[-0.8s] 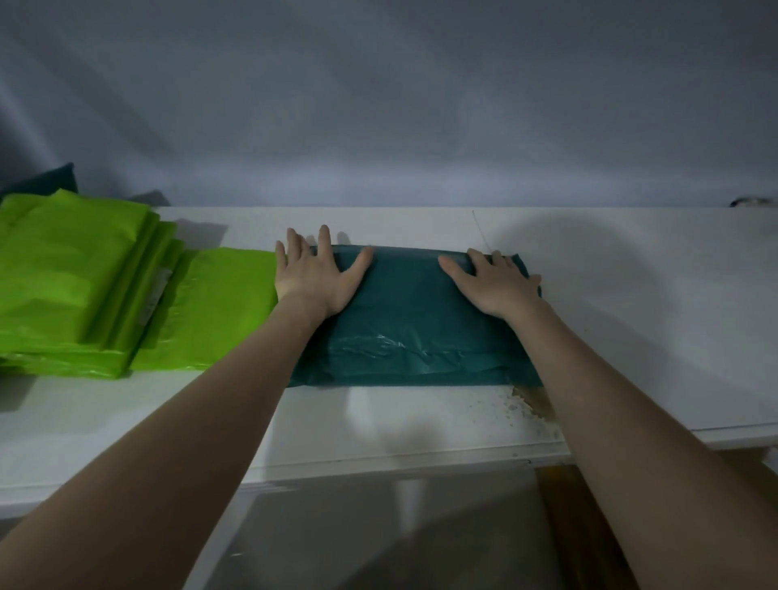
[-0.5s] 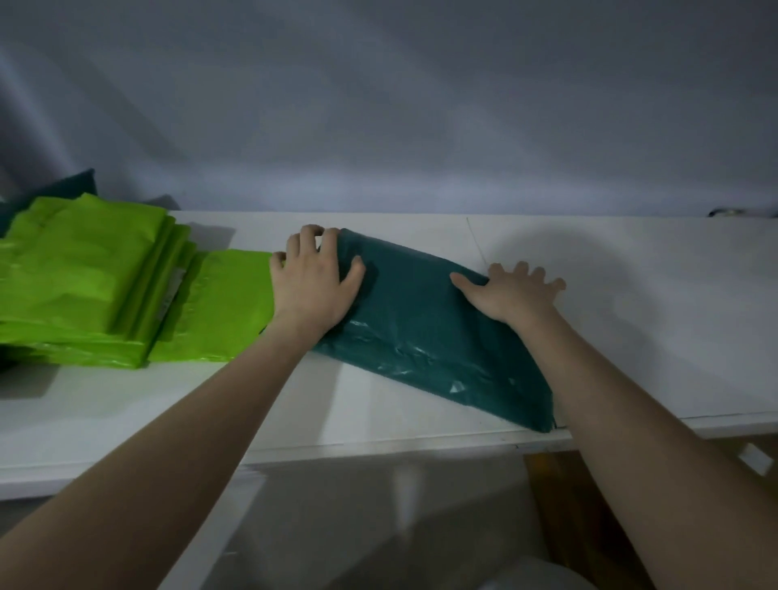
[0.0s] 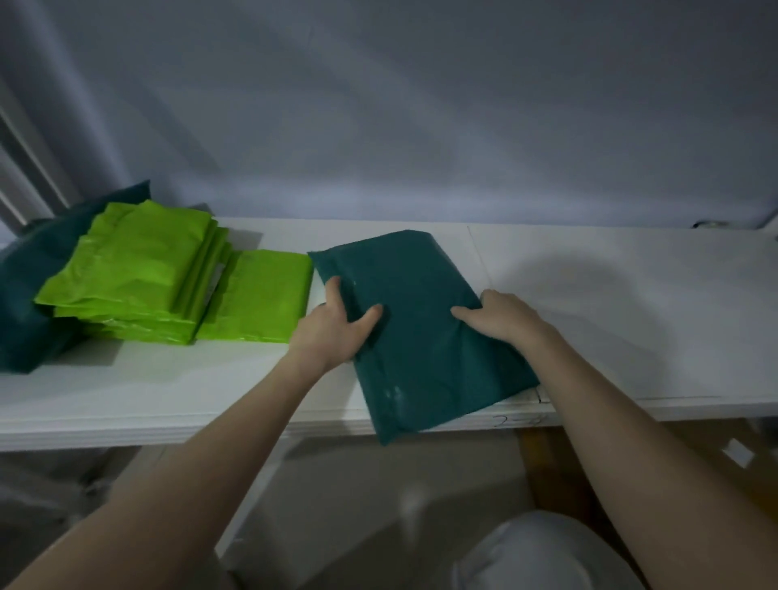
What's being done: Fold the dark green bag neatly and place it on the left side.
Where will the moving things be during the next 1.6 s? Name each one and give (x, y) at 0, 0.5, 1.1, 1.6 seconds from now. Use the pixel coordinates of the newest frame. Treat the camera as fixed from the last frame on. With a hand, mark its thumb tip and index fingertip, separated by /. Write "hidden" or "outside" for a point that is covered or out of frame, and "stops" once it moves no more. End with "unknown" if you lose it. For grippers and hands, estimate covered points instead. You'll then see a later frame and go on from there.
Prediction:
dark green plastic mailer bag: (419, 328) (371, 289) (362, 275) (362, 272)
left hand: (378, 304)/(335, 277) (348, 285)/(332, 255) (348, 280)/(334, 245) (362, 290)/(331, 245)
right hand: (452, 309)/(475, 309) (393, 298)/(420, 262) (377, 283)/(393, 253) (376, 285)/(393, 254)

